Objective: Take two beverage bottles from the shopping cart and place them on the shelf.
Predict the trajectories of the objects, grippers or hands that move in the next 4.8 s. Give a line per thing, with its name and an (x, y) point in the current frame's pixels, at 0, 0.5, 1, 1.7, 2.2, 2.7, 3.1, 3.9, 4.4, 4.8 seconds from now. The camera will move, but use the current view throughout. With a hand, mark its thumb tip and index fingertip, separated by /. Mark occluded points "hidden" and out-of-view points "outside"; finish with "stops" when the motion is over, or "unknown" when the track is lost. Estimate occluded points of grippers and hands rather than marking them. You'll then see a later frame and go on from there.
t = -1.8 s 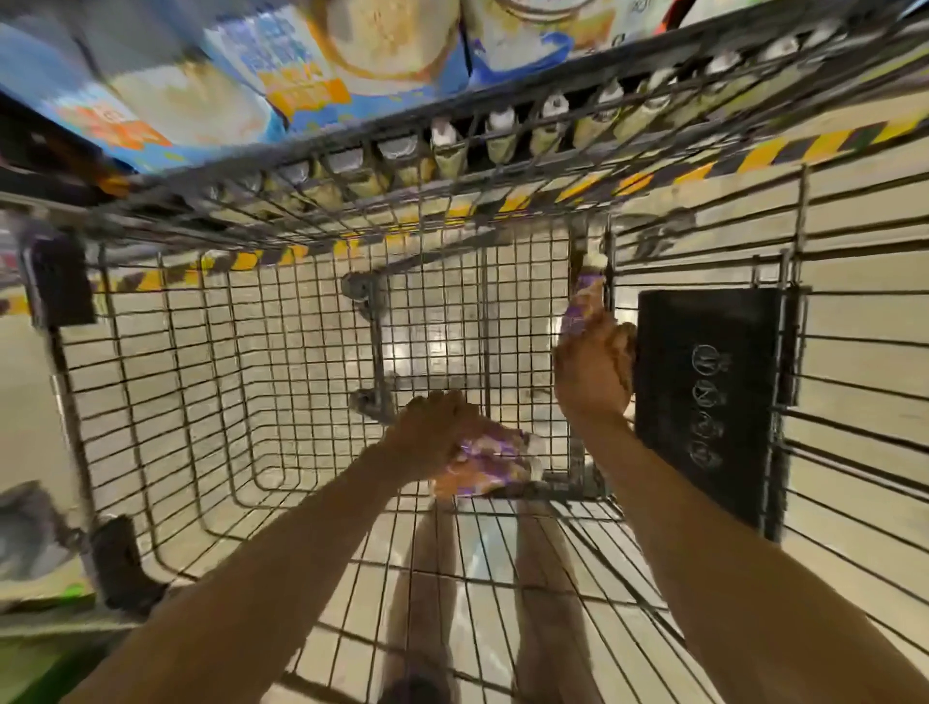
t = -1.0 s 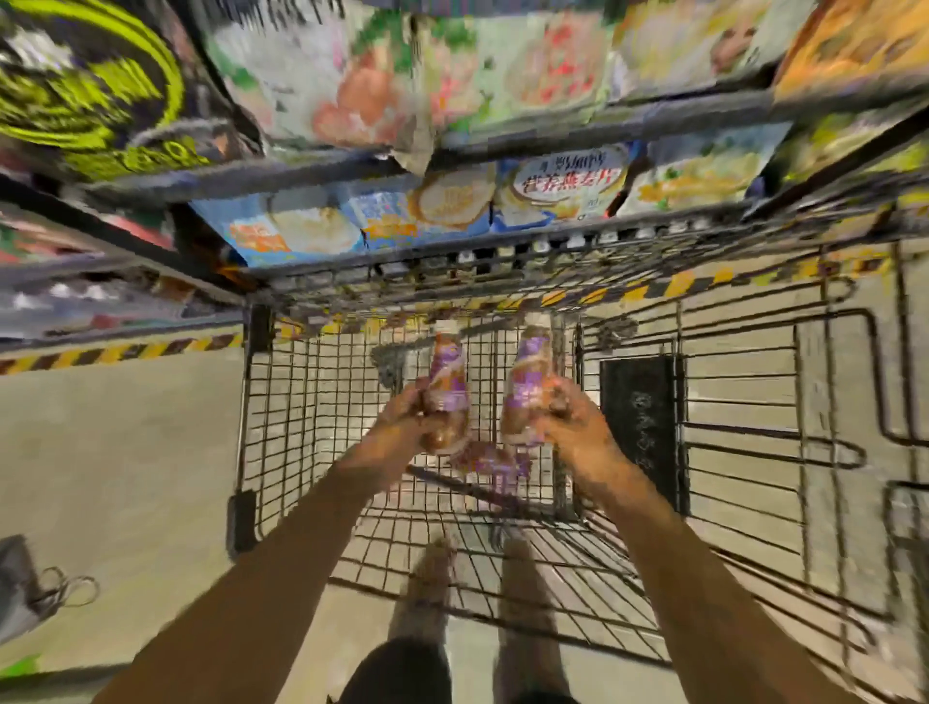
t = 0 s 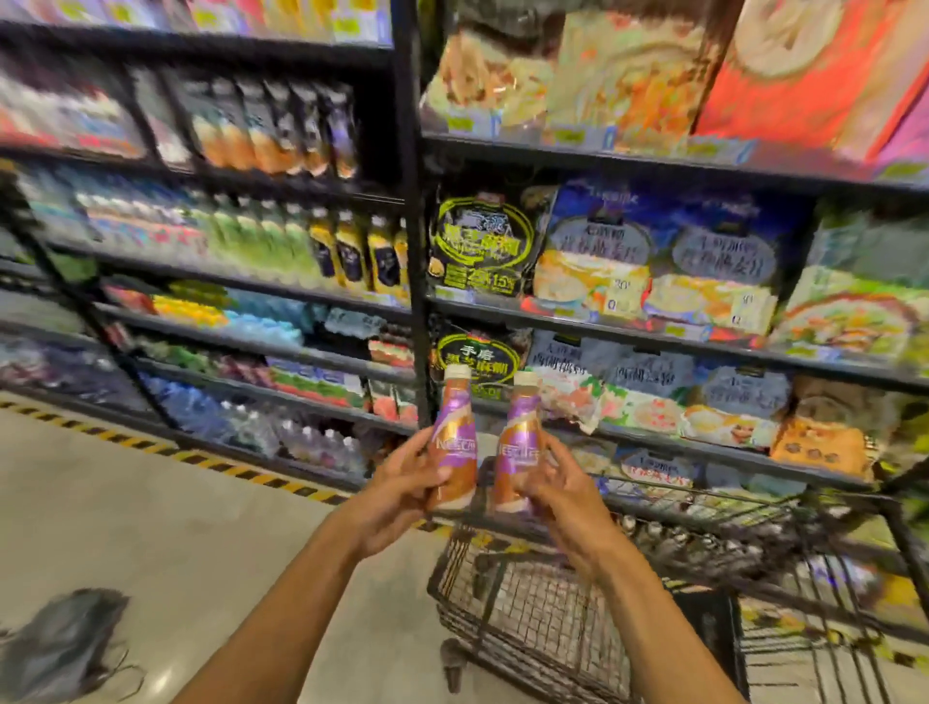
purple-label Nescafe coffee bottle: (518, 447) (316, 330) (298, 246) (350, 162) (354, 157) (362, 150) (364, 134) stops
purple-label Nescafe coffee bottle: (454, 441) (186, 330) (172, 238) (224, 154) (239, 149) (244, 148) (269, 155) (331, 140) (326, 138) (339, 140)
left hand: (454, 478)/(452, 436) (191, 359)/(208, 330) (181, 266)/(188, 239) (224, 172)/(243, 159) (239, 167)/(258, 155) (245, 166)/(261, 152) (270, 169)/(282, 153) (273, 195)/(285, 185) (271, 204)/(285, 189) (271, 204)/(284, 188)
right hand: (511, 486)/(521, 437) (246, 365)/(308, 333) (250, 267)/(281, 235) (321, 169)/(340, 143) (334, 181)/(328, 130) (337, 163)/(347, 142) (277, 181)/(287, 163) (330, 166)/(342, 150) (330, 183)/(325, 130) (338, 180)/(342, 147)

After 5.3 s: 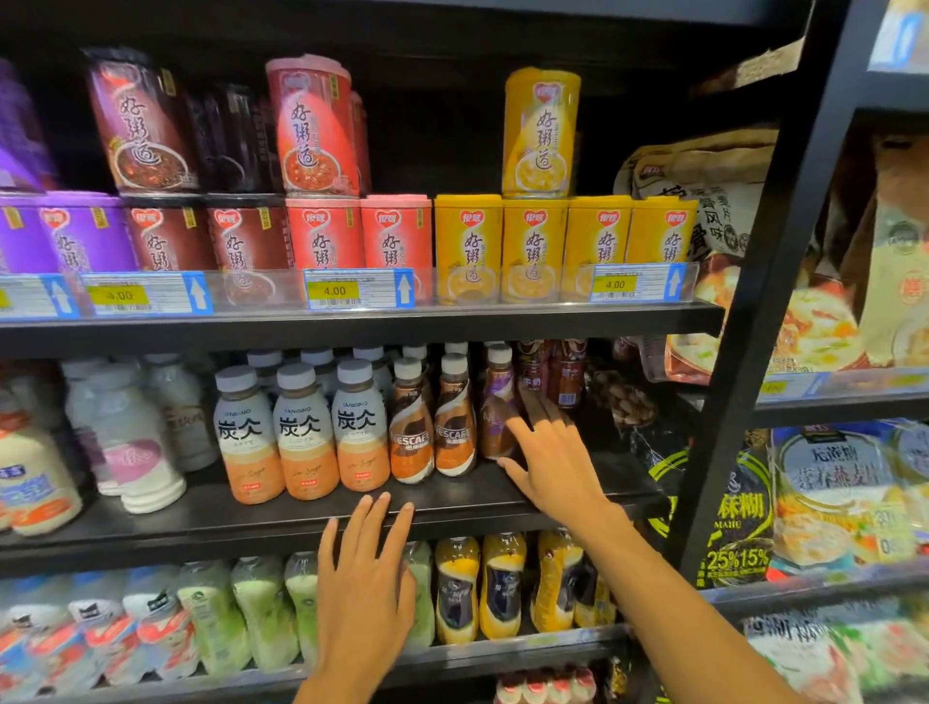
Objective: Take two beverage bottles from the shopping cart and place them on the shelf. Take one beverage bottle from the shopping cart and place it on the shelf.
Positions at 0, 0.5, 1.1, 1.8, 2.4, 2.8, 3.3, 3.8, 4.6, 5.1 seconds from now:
left hand: (403, 572)/(406, 514) outside/(654, 700) outside outside outside outside outside outside outside outside
right hand: (499, 456)/(509, 421) outside/(823, 668) outside outside outside outside outside outside outside outside

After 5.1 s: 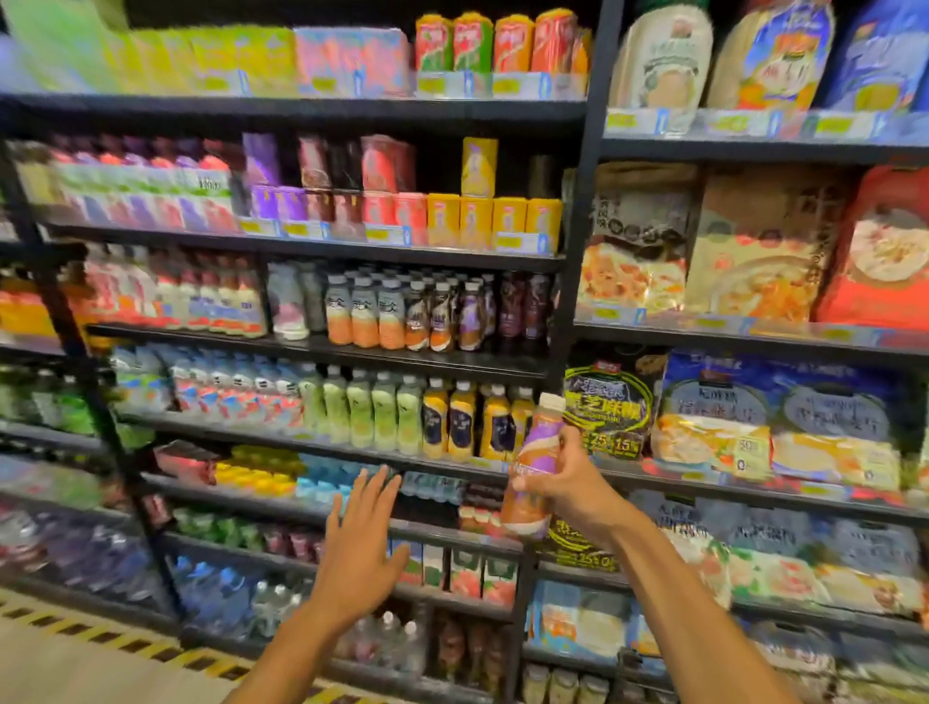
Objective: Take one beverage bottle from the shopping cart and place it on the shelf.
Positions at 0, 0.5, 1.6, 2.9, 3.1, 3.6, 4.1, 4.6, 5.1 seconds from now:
purple-label Nescafe coffee bottle: (536, 467) (473, 367) (461, 326) stops
left hand: (408, 538)/(396, 473) (383, 422)/(377, 378) (384, 397)/(396, 359) (375, 390)/(385, 355) (375, 390)/(385, 355) (374, 394)/(386, 357) (360, 389)/(372, 354) (352, 389)/(365, 352) (350, 386)/(364, 351)
right hand: (511, 490)/(535, 439) (457, 372)/(474, 346) (450, 332)/(469, 323) (436, 294)/(444, 284) (438, 296)/(443, 285) (475, 306)/(481, 313) (422, 290)/(423, 274) (411, 288)/(411, 282) (392, 283)/(399, 271)

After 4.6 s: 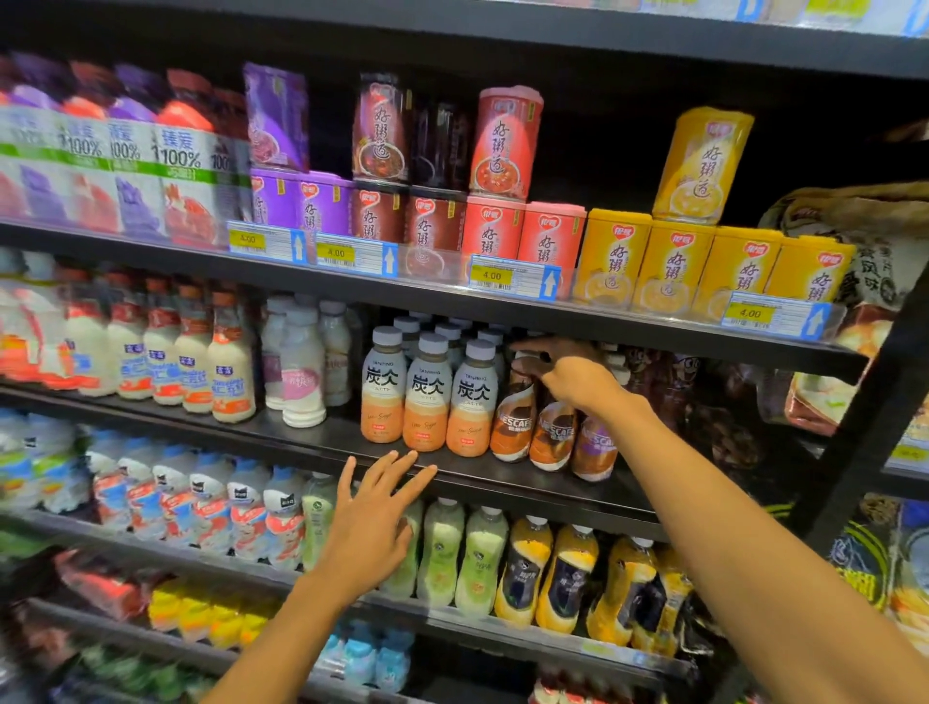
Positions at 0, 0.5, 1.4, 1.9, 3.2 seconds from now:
left hand: (405, 532)/(430, 467) (403, 527)/(429, 464) (426, 535)/(451, 470) (431, 532)/(453, 471) (445, 540)/(472, 477)
right hand: (517, 362)/(512, 349) (492, 356)/(497, 332) (520, 379)/(515, 350) (547, 374)/(545, 345) (601, 382)/(598, 363)

